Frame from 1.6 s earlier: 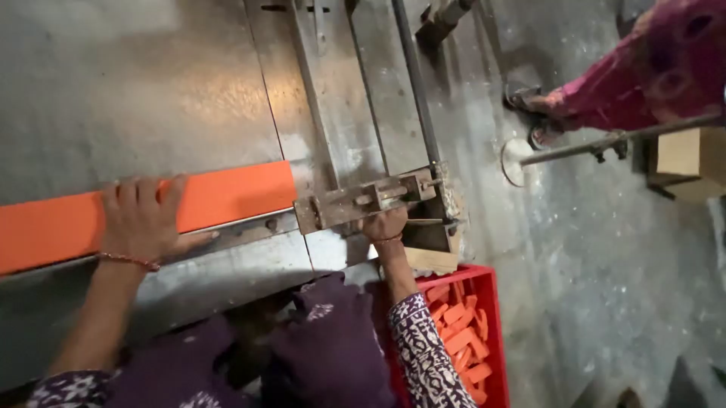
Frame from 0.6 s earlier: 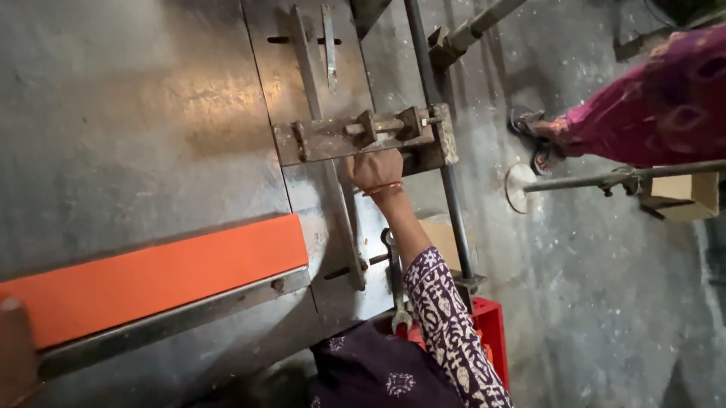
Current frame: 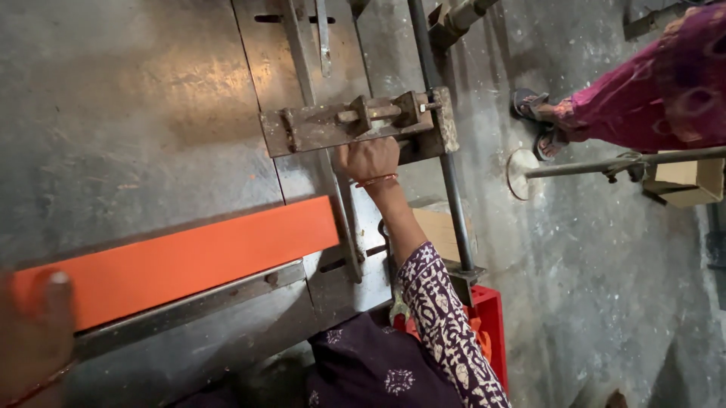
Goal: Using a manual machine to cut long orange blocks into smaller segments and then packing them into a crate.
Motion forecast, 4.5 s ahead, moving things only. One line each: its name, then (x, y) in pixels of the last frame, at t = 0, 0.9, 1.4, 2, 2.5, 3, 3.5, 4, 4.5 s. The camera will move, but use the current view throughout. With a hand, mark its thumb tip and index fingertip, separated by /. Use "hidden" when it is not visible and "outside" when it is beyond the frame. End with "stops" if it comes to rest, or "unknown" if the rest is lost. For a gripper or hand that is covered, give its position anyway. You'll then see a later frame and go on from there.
long orange block: (176, 264) (204, 250) (185, 251) (173, 258) (161, 261) (163, 248) (132, 259) stops
metal sliding cutter carriage: (357, 125) (355, 121) (378, 145) (390, 221) (402, 253) (383, 266) stops
small orange block segment: hidden hidden hidden hidden (335, 208) (331, 205) (301, 162) (294, 143) (484, 293)
left hand: (58, 302)/(33, 303) (238, 285)/(203, 216) (251, 277)/(217, 215) (245, 286)/(214, 218) (251, 282)/(218, 220) (248, 276)/(216, 210) (267, 250)/(236, 179) (289, 175)/(296, 104) (466, 352)/(537, 259)
right hand: (340, 137)/(353, 140) (341, 137)/(352, 149) (361, 160)/(372, 173) (378, 232)/(386, 235) (382, 248)/(387, 230) (344, 221)/(342, 188) (345, 180)/(351, 158) (352, 268)/(357, 253) (492, 331)/(490, 271)

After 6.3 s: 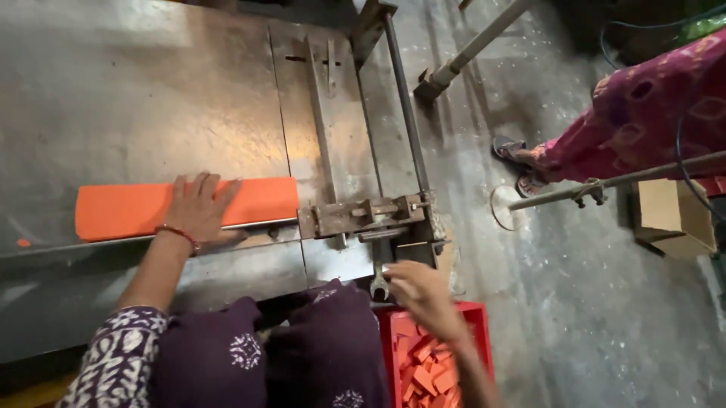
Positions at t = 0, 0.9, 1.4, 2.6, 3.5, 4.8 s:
long orange block: (187, 207) (196, 211) (195, 232) (232, 222) (244, 211) (226, 203)
metal sliding cutter carriage: (369, 216) (367, 170) (355, 121) (343, 116) (348, 123) (366, 214)
left hand: (240, 237)/(232, 181) (251, 231)/(245, 178) (147, 214)/(107, 199) (239, 217)/(210, 187) (254, 227)/(242, 175) (321, 201)/(313, 164)
right hand: (398, 281)/(396, 267) (364, 186)/(363, 172) (353, 141)/(355, 131) (344, 140)/(350, 136) (351, 147)/(356, 158) (365, 235)/(363, 216)

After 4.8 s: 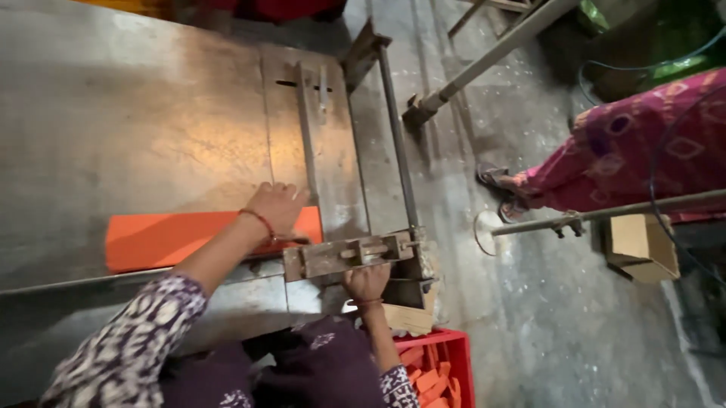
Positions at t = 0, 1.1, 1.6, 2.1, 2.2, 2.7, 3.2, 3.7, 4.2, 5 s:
long orange block: (187, 238) (187, 238) (187, 238) (187, 238) (187, 238) (187, 238) (191, 234) (189, 243) (188, 249) (182, 266)
metal sliding cutter carriage: (354, 255) (368, 266) (368, 266) (368, 266) (368, 266) (368, 266) (368, 266) (347, 261) (339, 198) (328, 135)
small orange block segment: (304, 224) (326, 152) (505, 336) outside outside outside hidden hidden hidden hidden
left hand: (305, 237)/(297, 196) (331, 141)/(312, 122) (491, 374)/(553, 325) unknown
right hand: (352, 269)/(350, 249) (351, 286)/(356, 281) (508, 352)/(500, 305) outside outside outside (484, 343)/(473, 323) (339, 269)/(341, 265) (325, 215)/(339, 200) (318, 152)/(323, 141)

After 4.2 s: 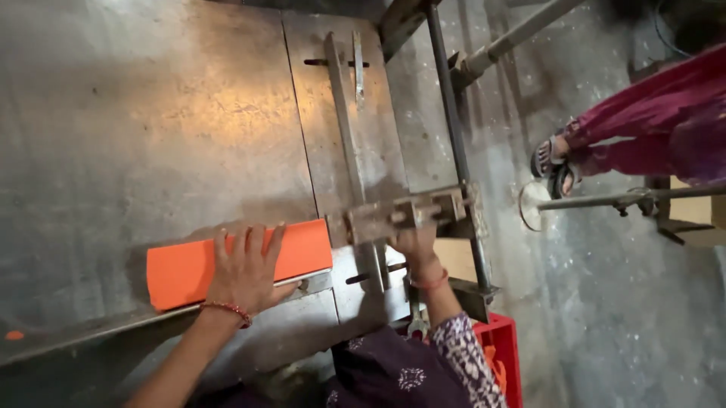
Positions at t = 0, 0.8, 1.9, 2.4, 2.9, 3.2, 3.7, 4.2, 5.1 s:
long orange block: (238, 263) (235, 269) (267, 267) (290, 261) (290, 251) (289, 250) (293, 248) (297, 250) (296, 256)
metal sliding cutter carriage: (403, 215) (388, 144) (383, 146) (383, 146) (383, 146) (383, 146) (383, 146) (389, 142) (410, 235)
left hand: (295, 286)/(281, 223) (177, 273)/(133, 258) (221, 275)/(185, 255) (248, 277)/(210, 248) (301, 288)/(284, 224) (299, 287)/(285, 226) (302, 283)/(286, 226) (303, 288)/(289, 232) (304, 292)/(289, 234)
right hand: (378, 224)/(393, 208) (371, 157)/(375, 143) (364, 305)/(379, 303) (380, 236)/(386, 237) (338, 275)/(326, 215) (339, 268)/(325, 214) (362, 238)/(374, 181) (384, 175)/(379, 181) (399, 258)/(396, 261)

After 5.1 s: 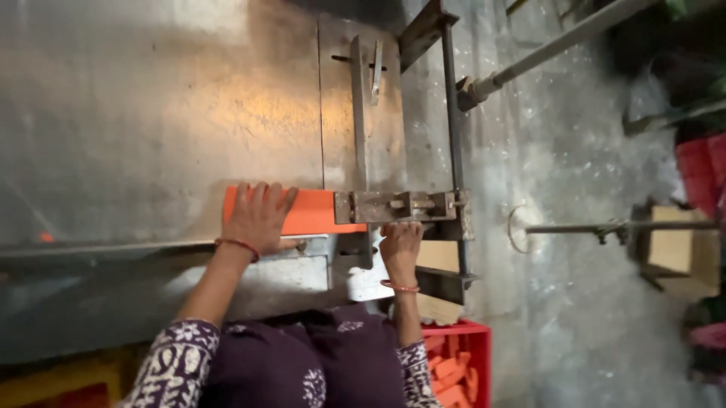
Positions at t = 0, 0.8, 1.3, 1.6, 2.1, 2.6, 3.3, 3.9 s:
long orange block: (295, 211) (280, 207) (280, 208) (281, 204) (279, 204) (280, 209) (283, 208) (261, 219)
metal sliding cutter carriage: (400, 207) (403, 240) (399, 240) (399, 240) (399, 240) (395, 240) (396, 172) (383, 153)
small orange block segment: hidden (346, 208) (346, 202) (345, 145) (345, 143) (345, 143) hidden hidden
left hand: (299, 243)/(292, 186) (295, 242)/(289, 184) (293, 240)/(290, 184) (296, 239)/(294, 182) (297, 239)/(294, 183) (298, 242)/(293, 186) (301, 240)/(298, 183) (230, 211)/(204, 189)
right hand: (389, 231)/(386, 233) (388, 265)/(385, 262) (371, 234)/(352, 226) (366, 189)/(354, 169) (383, 271)/(382, 266) (377, 232)/(383, 223) (378, 173)/(380, 172) (363, 155)/(369, 156)

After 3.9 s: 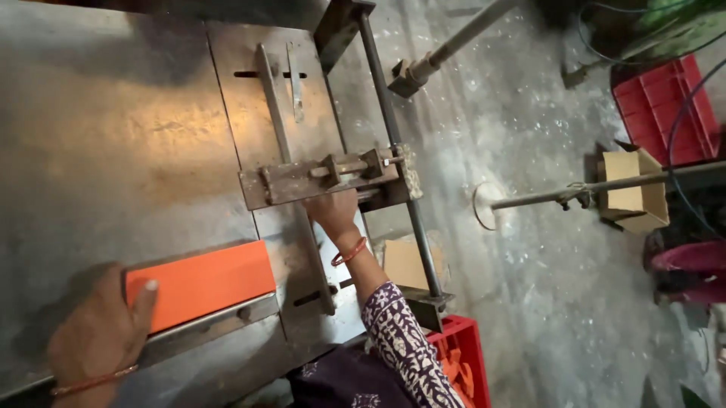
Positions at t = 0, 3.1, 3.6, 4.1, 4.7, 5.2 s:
long orange block: (201, 286) hidden (296, 248) (291, 245) (275, 256) (278, 252)
metal sliding cutter carriage: (327, 178) hidden (338, 168) (354, 174) (374, 256) (373, 273)

